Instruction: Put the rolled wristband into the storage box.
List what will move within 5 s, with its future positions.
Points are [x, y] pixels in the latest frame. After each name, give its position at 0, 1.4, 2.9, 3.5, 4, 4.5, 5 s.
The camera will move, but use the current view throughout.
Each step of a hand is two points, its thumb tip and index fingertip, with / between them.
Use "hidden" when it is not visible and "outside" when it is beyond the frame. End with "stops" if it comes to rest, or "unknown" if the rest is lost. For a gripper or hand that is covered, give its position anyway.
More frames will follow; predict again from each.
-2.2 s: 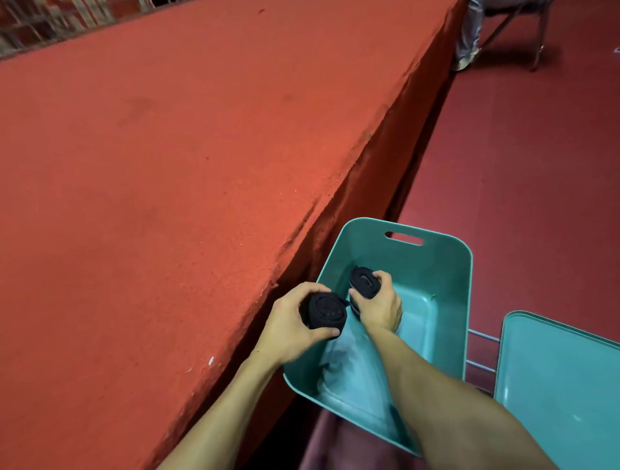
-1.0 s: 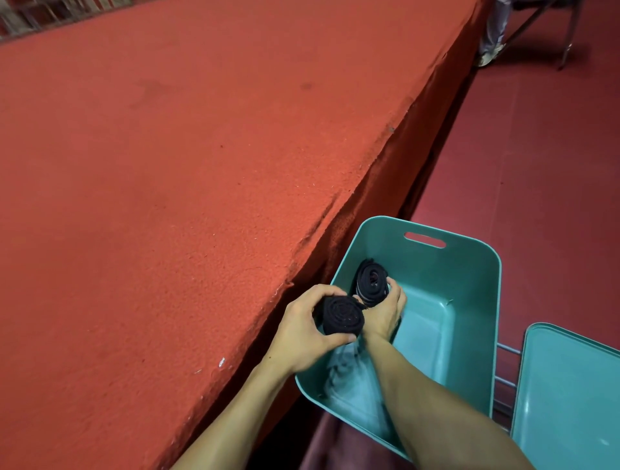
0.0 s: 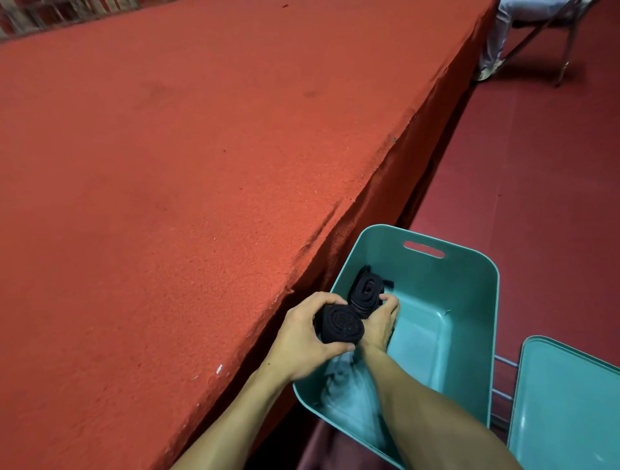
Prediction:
black rolled wristband: [340, 325] [349, 330] [351, 344] [393, 329] [420, 303] [394, 299] [397, 290]
left hand: [354, 347]/[347, 304] [358, 350]/[357, 306] [359, 364]/[333, 299] [351, 404]/[330, 310] [348, 399]/[326, 305] [347, 393]/[325, 306] [347, 392]/[327, 305]
right hand: [354, 312]/[376, 299] [368, 312]/[372, 292] [343, 361]/[333, 312] [383, 341]/[387, 305] [410, 314]/[423, 290] [381, 305]/[400, 287] [387, 298]/[403, 277]

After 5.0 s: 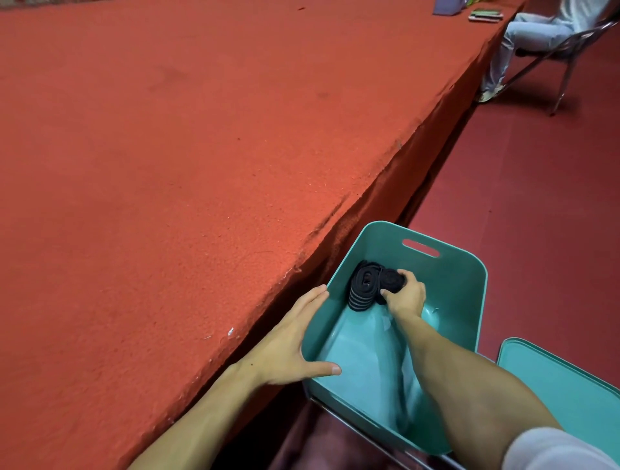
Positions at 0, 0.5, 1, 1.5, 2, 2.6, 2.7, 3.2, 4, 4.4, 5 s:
black pinstriped rolled wristband: hidden hidden hidden outside outside outside outside outside outside outside [349, 269]
black pinstriped rolled wristband: hidden hidden hidden hidden hidden hidden hidden hidden hidden outside [295, 300]
left hand: [342, 366]/[329, 287] [344, 365]/[328, 287] [321, 348]/[316, 288] outside outside unknown
right hand: [381, 291]/[397, 274] [383, 296]/[403, 276] [329, 277]/[331, 252] outside outside unknown

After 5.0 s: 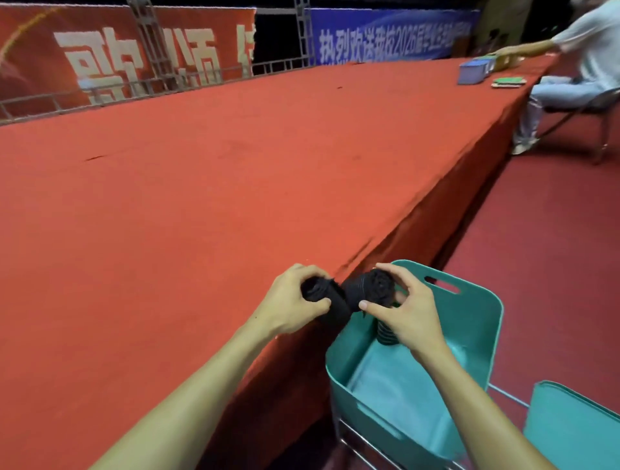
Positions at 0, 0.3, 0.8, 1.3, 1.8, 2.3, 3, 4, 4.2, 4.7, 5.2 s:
black pinstriped rolled wristband: [370, 291] [407, 305] [430, 329] [420, 343] [413, 334] [410, 335] stops
black pinstriped rolled wristband: [326, 299] [363, 311] [366, 333] [363, 332] [362, 332] [362, 333] [361, 335] [371, 337] [373, 342] [388, 350] [417, 365]
left hand: [324, 301]/[332, 281] [359, 320]/[366, 296] [374, 345]/[377, 320] [374, 346]/[376, 324] [374, 346]/[377, 325] [373, 347]/[376, 325] [372, 349]/[374, 326] [379, 337]/[371, 315] [385, 341]/[372, 318] [369, 369]/[356, 315] [355, 387]/[348, 317]
right hand: [361, 306]/[373, 270] [391, 317]/[406, 285] [411, 330]/[434, 317] [403, 344]/[424, 333] [395, 336]/[417, 326] [395, 337]/[418, 325] [390, 344]/[416, 330] [359, 362]/[372, 317] [360, 360]/[374, 319] [374, 364]/[387, 333] [412, 372]/[425, 356]

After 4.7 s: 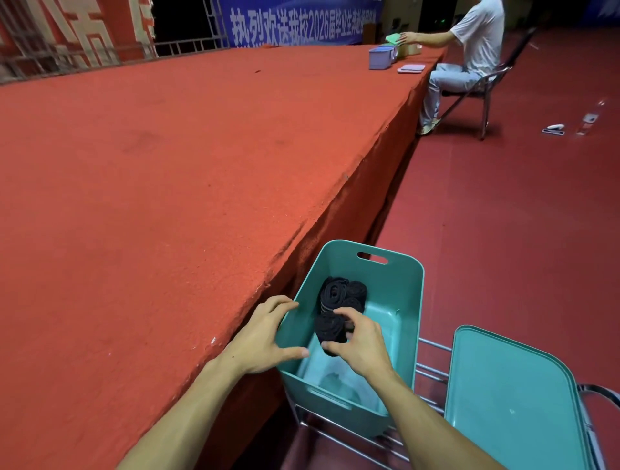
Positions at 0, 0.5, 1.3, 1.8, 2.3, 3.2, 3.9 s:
black pinstriped rolled wristband: [331, 330] [360, 338] [379, 306] [375, 298] [375, 296] [376, 299] hidden
left hand: [315, 353]/[298, 302] [303, 374]/[291, 306] [307, 373]/[295, 304] [306, 375]/[294, 302] [306, 374]/[294, 301] [281, 351]/[284, 311] outside
right hand: [321, 346]/[330, 313] [357, 345]/[367, 327] [374, 314]/[388, 299] [369, 309]/[385, 291] [367, 307]/[382, 296] [313, 310]/[319, 289] outside

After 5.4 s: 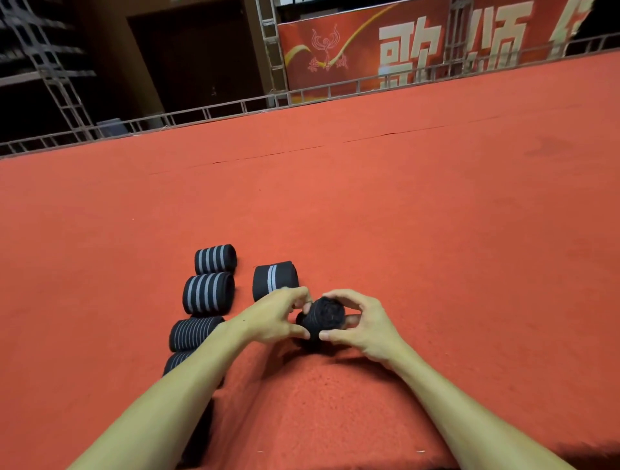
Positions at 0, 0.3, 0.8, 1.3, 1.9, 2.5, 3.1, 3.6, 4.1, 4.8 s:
black pinstriped rolled wristband: [322, 318] [341, 309] [363, 307] [402, 305] [557, 327] outside outside outside outside outside
black rolled wristband with double center stripe: [275, 279] [280, 286] [279, 288] [327, 285] [456, 310] [575, 340] outside outside outside outside
left hand: [310, 335]/[307, 313] [290, 295]/[289, 256] [295, 306]/[296, 266] [335, 300]/[341, 260] [468, 325]/[465, 289] [607, 354]/[587, 310] outside unknown
right hand: [320, 336]/[323, 299] [338, 323]/[344, 289] [359, 322]/[366, 286] [396, 321]/[407, 286] [543, 344]/[566, 305] outside outside outside outside outside

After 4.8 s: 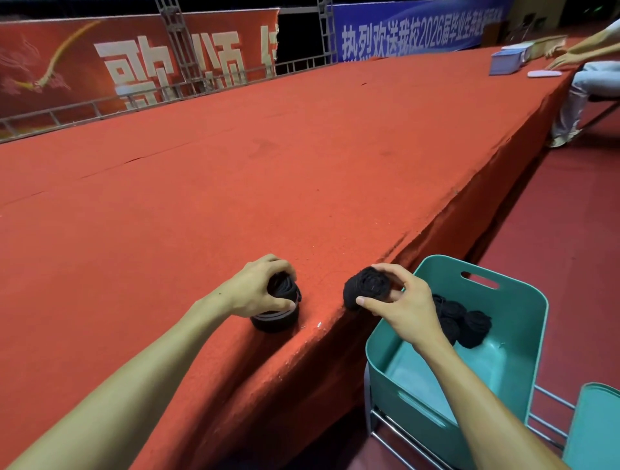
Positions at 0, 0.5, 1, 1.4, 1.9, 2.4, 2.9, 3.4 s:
black pinstriped rolled wristband: [367, 290] [430, 294] [469, 316] [474, 332] [475, 343] [468, 338] stops
black rolled wristband with double center stripe: [277, 302] [370, 295] [415, 333] [409, 339] stops
left hand: [294, 306]/[293, 281] [381, 305]/[384, 277] [427, 345]/[434, 314] [419, 354]/[429, 324] stops
right hand: [354, 299]/[367, 267] [414, 305]/[431, 278] [445, 322]/[467, 306] [455, 334]/[480, 325] [458, 346]/[479, 336] [447, 341]/[473, 331] [441, 346]/[474, 332] [431, 336]/[472, 331]

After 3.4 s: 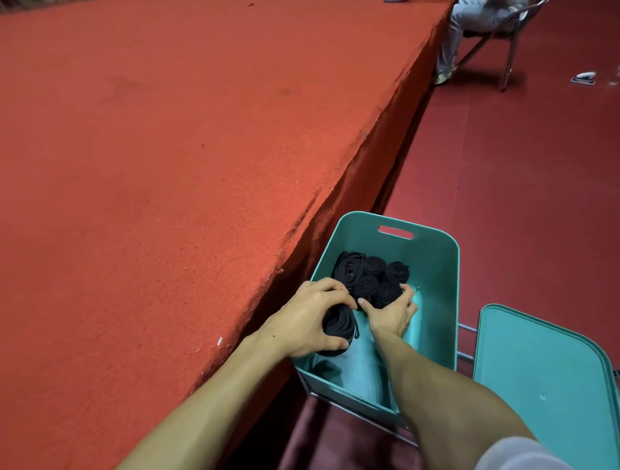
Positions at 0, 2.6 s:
black pinstriped rolled wristband: [388, 293] [406, 302]
black rolled wristband with double center stripe: [337, 328] [334, 340]
right hand: [357, 300]/[394, 286] [344, 358]/[320, 291]

